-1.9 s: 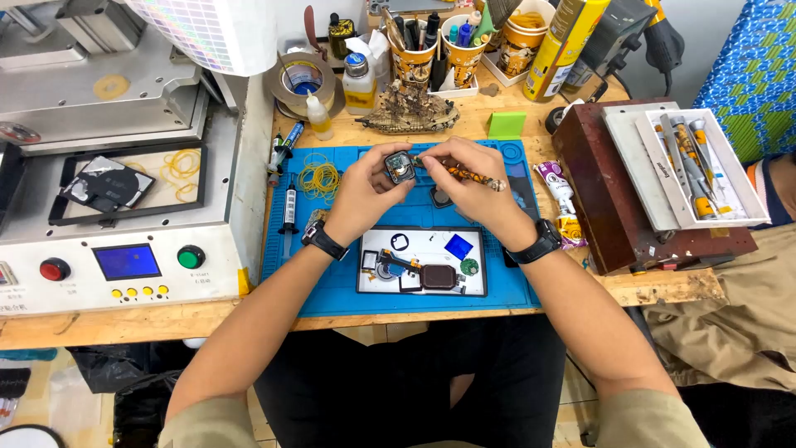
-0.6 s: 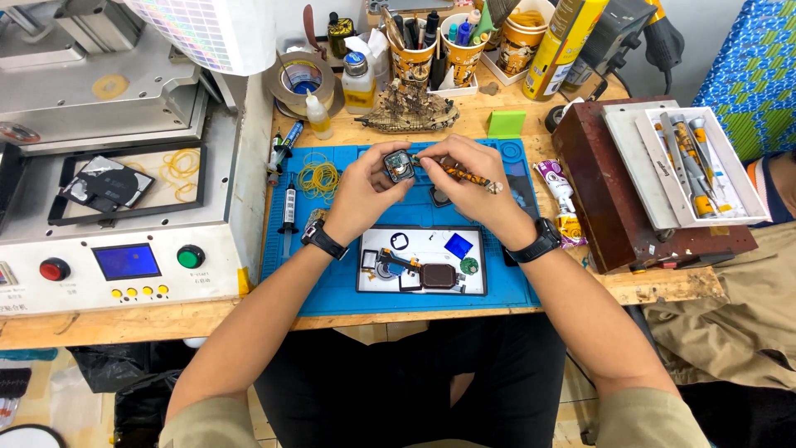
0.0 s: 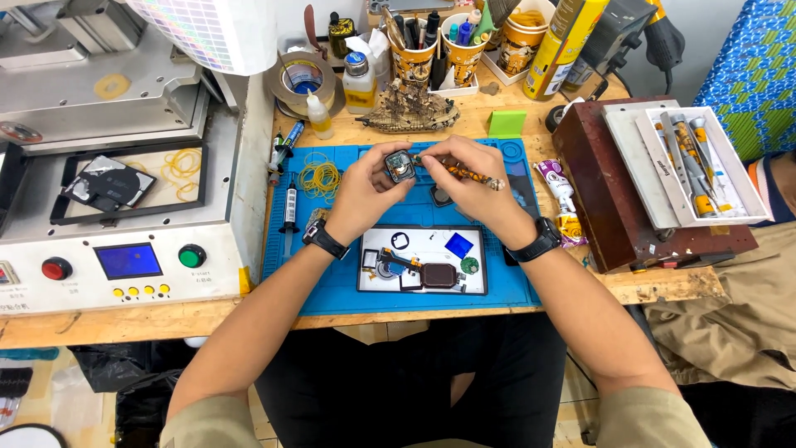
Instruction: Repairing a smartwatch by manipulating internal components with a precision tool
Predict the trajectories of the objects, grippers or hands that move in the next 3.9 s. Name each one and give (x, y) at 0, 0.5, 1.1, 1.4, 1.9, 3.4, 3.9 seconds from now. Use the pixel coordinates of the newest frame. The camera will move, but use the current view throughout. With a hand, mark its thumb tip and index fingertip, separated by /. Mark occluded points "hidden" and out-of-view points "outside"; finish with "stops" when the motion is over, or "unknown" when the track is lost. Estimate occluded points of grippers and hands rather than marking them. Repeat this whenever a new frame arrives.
open smartwatch body: (399, 165) (400, 165) (398, 167) (397, 165) (397, 164) (360, 144) (383, 155)
orange and black precision tool: (470, 174) (473, 174) (468, 173) (468, 174) (467, 175) (443, 175) (430, 192)
left hand: (409, 184)/(408, 144) (409, 184)/(408, 145) (407, 184)/(407, 145) (406, 183)/(406, 143) (406, 183)/(406, 143) (378, 151)/(362, 122) (397, 165)/(385, 130)
right hand: (427, 156)/(425, 157) (427, 154)/(426, 158) (426, 154)/(425, 159) (425, 153)/(426, 159) (429, 154)/(424, 160) (420, 170)/(417, 165) (419, 191)/(412, 194)

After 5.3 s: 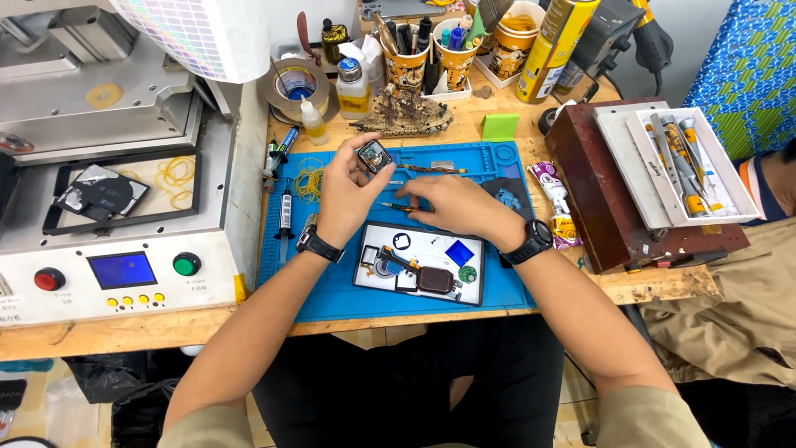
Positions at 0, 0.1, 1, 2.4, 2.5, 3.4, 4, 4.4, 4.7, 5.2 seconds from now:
open smartwatch body: (373, 157) (373, 157) (372, 157) (378, 158) (377, 157) (400, 189) (407, 195) hidden hidden hidden
orange and black precision tool: (410, 209) (410, 209) (405, 210) (429, 221) stops
metal tweezers: hidden hidden hidden hidden hidden hidden (413, 110) (375, 198) (342, 230) (388, 202)
left hand: (388, 166)/(377, 133) (388, 165)/(376, 133) (387, 164)/(376, 131) (400, 166)/(386, 139) (399, 166)/(387, 139) (409, 202)/(401, 169) (406, 200)/(405, 173) (372, 188)/(396, 145) (385, 175)/(421, 154) (332, 64)/(354, 65)
right hand: (412, 212)/(402, 197) (413, 213)/(401, 197) (409, 209)/(401, 197) (678, 170)/(695, 169) (674, 163)/(695, 168) outside (398, 121)/(410, 145) (379, 191)/(395, 191) (370, 220)/(382, 218) (388, 185)/(412, 195)

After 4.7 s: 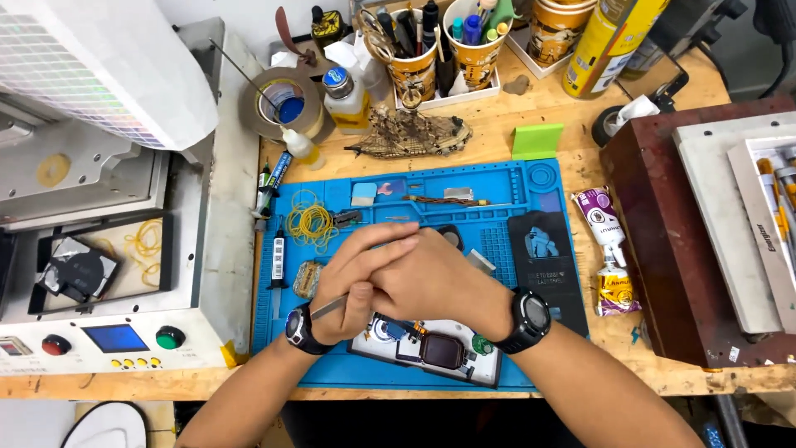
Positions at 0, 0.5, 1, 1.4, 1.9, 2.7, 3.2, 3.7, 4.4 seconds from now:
metal tweezers: (333, 305) (381, 284) (391, 290) (394, 283) (423, 262) (448, 201) (440, 215) (433, 218) (445, 201)
left hand: (360, 289)/(416, 243) (299, 141)/(335, 127) (365, 56)/(357, 38) (360, 35)/(365, 40) outside/(359, 6) (326, 202)/(332, 229) (334, 203)/(340, 232) (338, 202)/(344, 233) (360, 230)/(360, 212)
right hand: (366, 292)/(382, 286) (382, 264)/(411, 275) (394, 260)/(428, 279) (397, 256)/(433, 277) (411, 239)/(444, 267) (442, 184)/(415, 196) (433, 196)/(407, 212) (415, 209)/(396, 219) (424, 195)/(410, 198)

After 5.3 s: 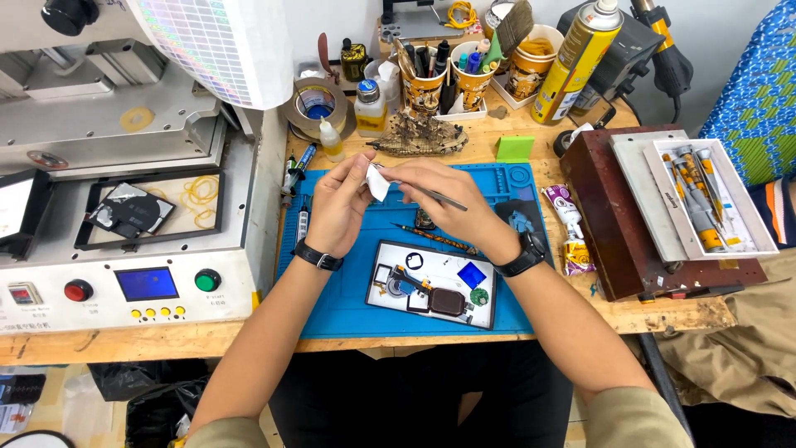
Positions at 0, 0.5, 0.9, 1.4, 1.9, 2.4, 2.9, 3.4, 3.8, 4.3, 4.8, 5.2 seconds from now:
metal tweezers: (423, 190) (409, 199) (400, 183) (401, 179) (396, 176) (402, 176) (412, 183) (432, 205) (449, 188) (455, 174) (444, 179) (455, 162)
small white wipe: (377, 182) (374, 184) (382, 186) (384, 184) (382, 178) (388, 167) (384, 166) (387, 176) (400, 164) (406, 160) (400, 171) (403, 169)
left hand: (361, 160)/(373, 153) (359, 160)/(370, 156) (372, 165)/(380, 156) (373, 163)/(381, 148) (375, 164)/(378, 150) (382, 170)/(383, 160) (376, 167)/(379, 168) (379, 175)/(388, 174) (397, 182)/(407, 183) (420, 232)/(417, 210) (427, 238)/(419, 214) (415, 224)/(410, 194)
right hand: (403, 183)/(383, 173) (409, 192)/(390, 181) (407, 175)/(404, 201) (406, 169)/(407, 194) (403, 180)/(400, 182) (403, 184)/(398, 182) (403, 187)/(397, 167) (392, 189)/(380, 166) (404, 170)/(395, 167) (413, 162)/(405, 155) (404, 172)/(397, 166) (409, 169)/(401, 160)

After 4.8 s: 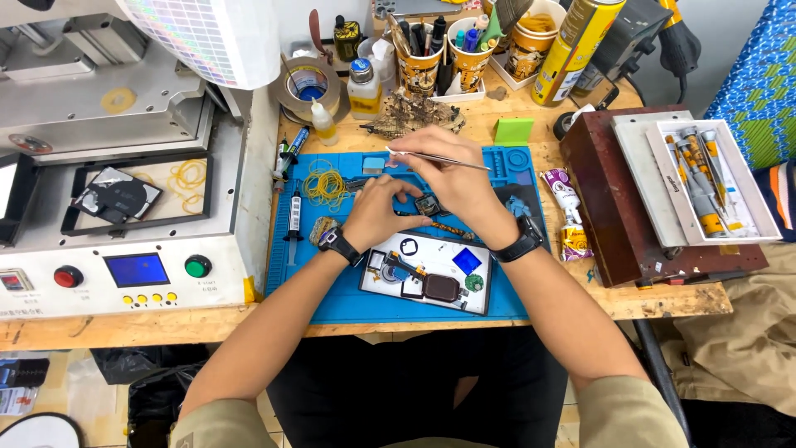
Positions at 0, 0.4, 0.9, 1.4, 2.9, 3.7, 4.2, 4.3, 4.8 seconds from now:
open smartwatch body: (427, 205) (411, 192) (385, 153) (386, 155) (387, 156) (384, 151) (391, 157) stops
metal tweezers: (440, 159) (452, 142) (459, 139) (455, 143) (452, 147) (452, 147) (454, 145) (452, 148) (456, 143)
left hand: (424, 222)/(416, 197) (411, 207)/(407, 177) (394, 173)/(374, 134) (393, 175)/(375, 137) (393, 174)/(376, 137) (391, 172)/(371, 136) (396, 177)/(380, 140) stops
right hand: (398, 152)/(391, 146) (405, 150)/(396, 140) (410, 138)/(406, 129) (407, 143)/(401, 136) (404, 145)/(398, 138) (404, 142)/(397, 136) (407, 140)/(399, 134) (402, 144)/(393, 140) (409, 139)/(403, 133)

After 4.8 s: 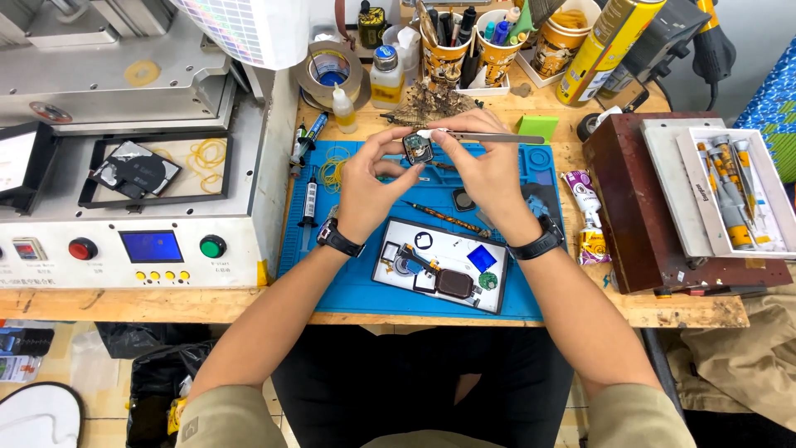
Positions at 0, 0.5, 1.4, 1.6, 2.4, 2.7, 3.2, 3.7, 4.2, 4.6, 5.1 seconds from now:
open smartwatch body: (418, 148) (414, 147) (400, 138) (401, 138) (406, 139) (406, 139) (412, 142) (407, 141) (412, 153) (416, 156) (411, 152)
left hand: (419, 169)/(407, 128) (417, 168)/(405, 128) (402, 159)/(388, 119) (404, 159)/(388, 121) (409, 160)/(393, 123) (409, 160)/(393, 123) (413, 156)/(404, 122) (391, 136)/(411, 116) (392, 142)/(423, 138) (398, 149)/(424, 136) (394, 144)/(422, 127)
right hand: (436, 130)/(431, 123) (437, 127)/(431, 122) (427, 136)/(423, 134) (426, 139)/(422, 137) (431, 139)/(429, 135) (435, 135)/(431, 131) (429, 138)/(427, 132) (434, 135)/(430, 126) (426, 130)/(423, 121) (422, 140)/(419, 128) (436, 128)/(433, 122)

